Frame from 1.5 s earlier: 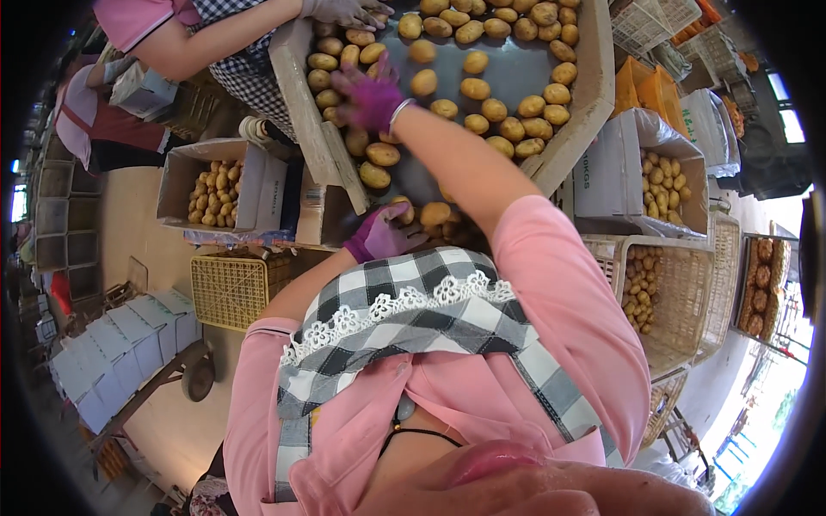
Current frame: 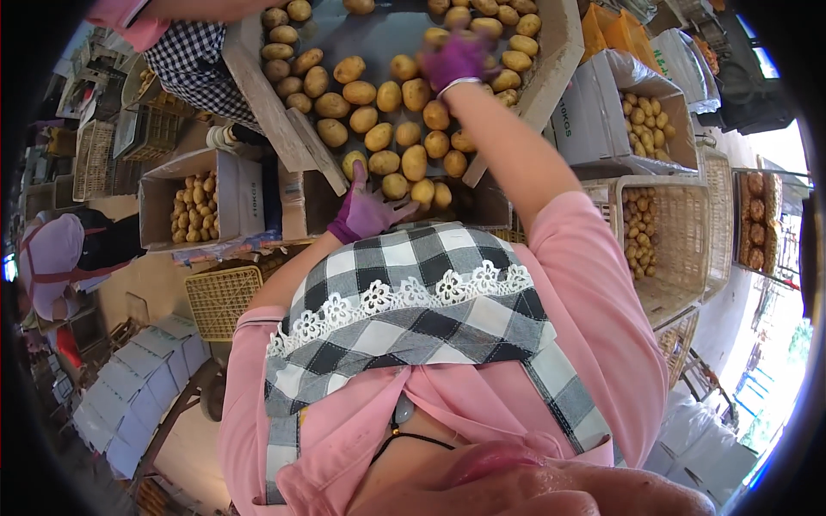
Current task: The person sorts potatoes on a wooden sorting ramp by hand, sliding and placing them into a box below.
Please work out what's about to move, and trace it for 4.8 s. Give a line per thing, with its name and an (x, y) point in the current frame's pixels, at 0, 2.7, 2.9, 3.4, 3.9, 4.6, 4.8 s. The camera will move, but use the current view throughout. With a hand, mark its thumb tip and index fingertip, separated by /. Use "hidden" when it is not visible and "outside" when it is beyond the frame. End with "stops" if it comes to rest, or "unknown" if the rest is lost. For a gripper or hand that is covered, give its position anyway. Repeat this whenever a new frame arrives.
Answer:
left hand: (355, 160)/(388, 166) (359, 187)/(401, 182) (349, 160)/(387, 175) (353, 163)/(390, 177) (361, 167)/(411, 177) (360, 155)/(410, 159) (357, 158)/(411, 162)
right hand: (422, 52)/(448, 36) (456, 66)/(450, 49) (459, 20)/(481, 1) (451, 60)/(464, 37) (462, 87)/(459, 67) outside (477, 50)/(469, 36)

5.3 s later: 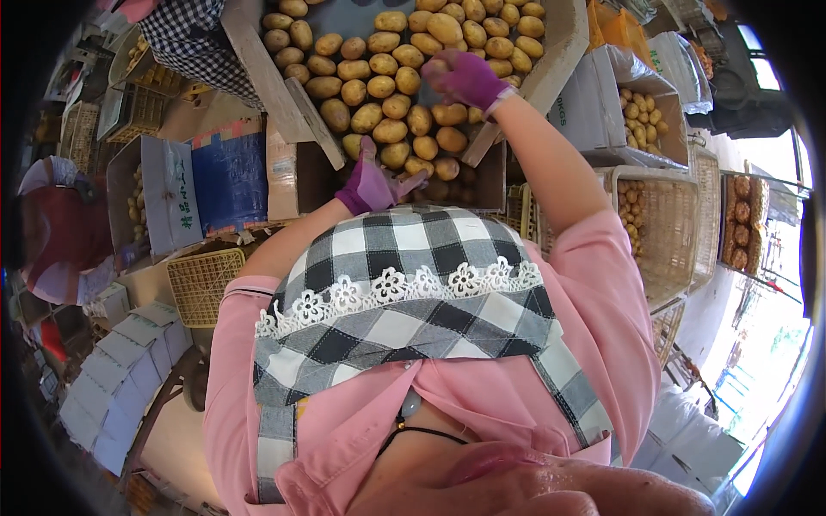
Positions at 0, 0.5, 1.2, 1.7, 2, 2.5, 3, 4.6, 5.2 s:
white cardboard box with plastic liner: hidden hidden hidden hidden hidden hidden hidden (361, 351) (335, 358)
long yellow potato: (436, 68) (778, 166) hidden hidden hidden hidden hidden hidden hidden
left hand: (363, 133)/(410, 155) (352, 133)/(391, 147) (378, 164)/(364, 152) (361, 133)/(397, 152) (352, 139)/(387, 149) (386, 194)/(381, 186) (395, 179)/(364, 138) (358, 365)/(354, 370) (335, 369)/(332, 374)
right hand: (426, 72)/(429, 75) (779, 194)/(772, 114) (349, 132)/(324, 98) (443, 38)/(478, 20) (433, 143)/(426, 130) (351, 145)/(342, 102) (398, 93)/(426, 52) (408, 82)/(411, 41) (396, 99)/(380, 63)

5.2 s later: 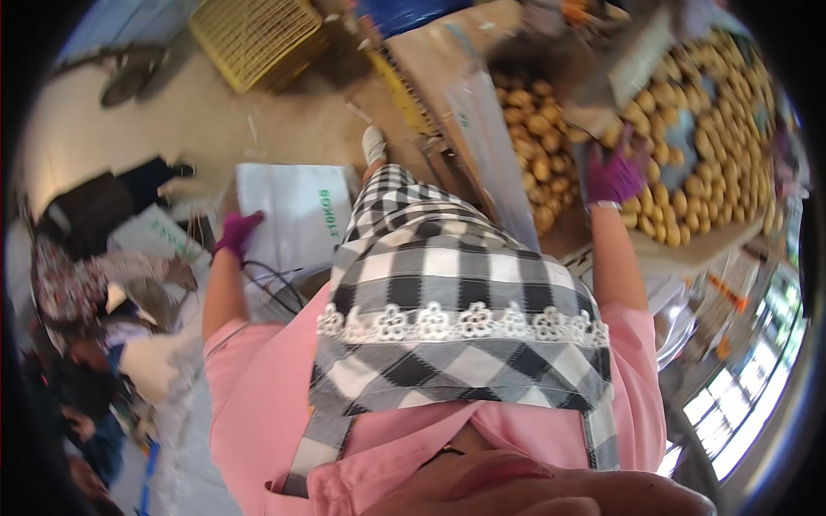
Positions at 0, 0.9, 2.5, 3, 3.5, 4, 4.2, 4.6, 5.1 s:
white cardboard box with plastic liner: (287, 217) (533, 121) (584, 216) (481, 181) (447, 213) (498, 213) (502, 204) (531, 197) (531, 197)
left hand: (263, 219)/(252, 218) (529, 214)/(522, 200) (567, 91)/(565, 139) (560, 164)/(567, 141) (596, 189)/(574, 147) (593, 129)/(575, 142) (604, 128)/(571, 149) (569, 140)/(544, 145) (553, 124)/(539, 131)
right hand: (593, 140)/(627, 120) (573, 101)/(599, 79) (614, 161)/(627, 139) (570, 154)/(570, 148) (553, 115)/(563, 111) (568, 233)/(577, 221) (559, 239)/(574, 238) (647, 173)/(667, 185) (587, 134)/(604, 114)

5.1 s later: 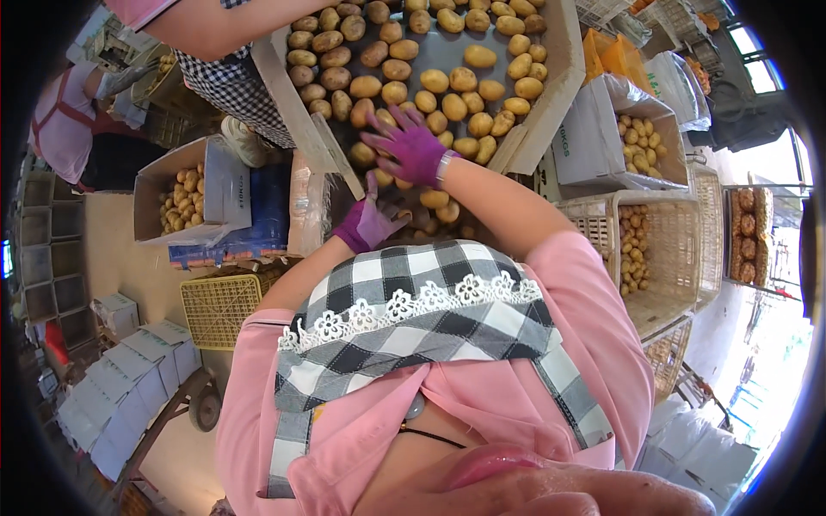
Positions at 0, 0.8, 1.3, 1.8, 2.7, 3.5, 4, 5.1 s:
left hand: (371, 177)/(385, 179) (377, 186)/(399, 184) (369, 185)/(404, 183) (403, 218)/(400, 195) (363, 175)/(400, 188) (367, 176)/(397, 190) (363, 172)/(398, 189) (400, 195)/(420, 187)
right hand: (381, 158)/(367, 138) (438, 146)/(422, 127) (380, 30)/(398, 6) (369, 178)/(354, 149) (401, 157)/(392, 129) (381, 138)/(381, 112) (530, 53)/(543, 44) (467, 121)/(457, 91)

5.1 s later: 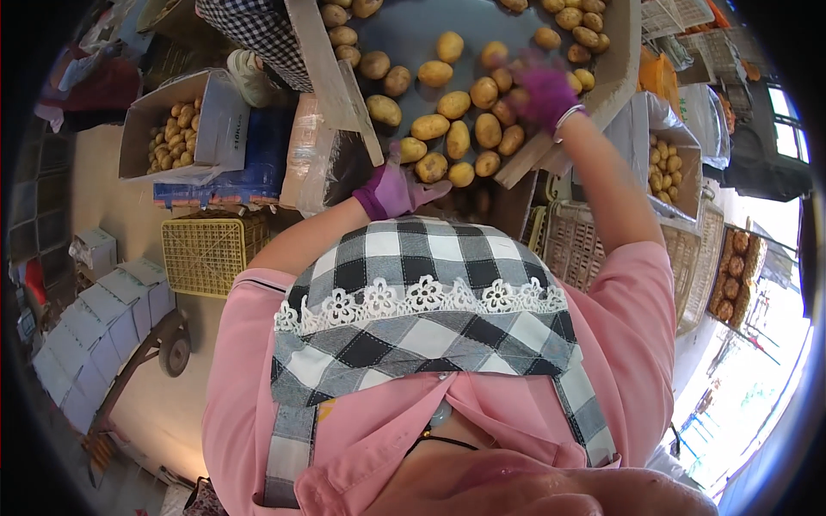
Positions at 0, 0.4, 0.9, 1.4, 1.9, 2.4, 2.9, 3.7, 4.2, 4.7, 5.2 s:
left hand: (421, 166)/(441, 160) (420, 146)/(452, 151) (417, 170)/(427, 155) (411, 193)/(421, 158) (378, 129)/(416, 148) (424, 194)/(409, 167) (419, 178)/(420, 170) (403, 182)/(396, 146) (395, 130)/(439, 144) (400, 130)/(426, 162) (394, 127)/(419, 157)
right hand: (506, 102)/(503, 69) (435, 124)/(442, 94) (419, 138)/(413, 123) (383, 163)/(371, 138) (410, 42)/(451, 6) (460, 95)/(485, 63) (448, 139)/(451, 122) (388, 124)/(382, 104) (411, 105)/(431, 66) (485, 80)/(480, 59) (474, 87)/(465, 62)

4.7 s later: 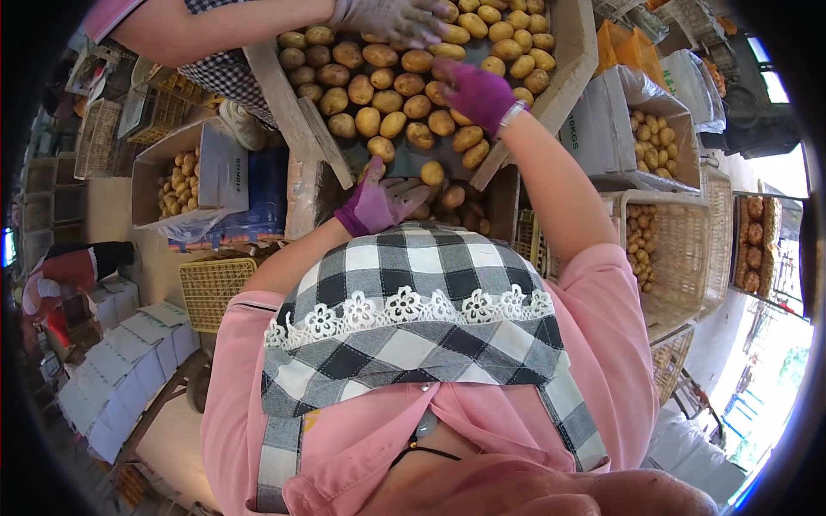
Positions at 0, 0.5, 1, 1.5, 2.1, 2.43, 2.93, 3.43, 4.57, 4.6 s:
left hand: (374, 153)/(409, 181) (369, 152)/(402, 177) (386, 191)/(361, 169) (377, 178)/(401, 164) (382, 170)/(409, 179) (399, 201)/(412, 196) (350, 171)/(413, 183) (406, 222)/(406, 191) (369, 194)/(383, 189) (368, 191)/(381, 186)
right hand: (442, 91)/(435, 71) (437, 99)/(425, 77) (425, 105)/(419, 88) (360, 127)/(351, 106) (365, 137)/(365, 106) (367, 151)/(338, 117) (361, 134)/(375, 87) (373, 173)/(359, 136) (440, 73)/(452, 50) (420, 83)/(438, 59)

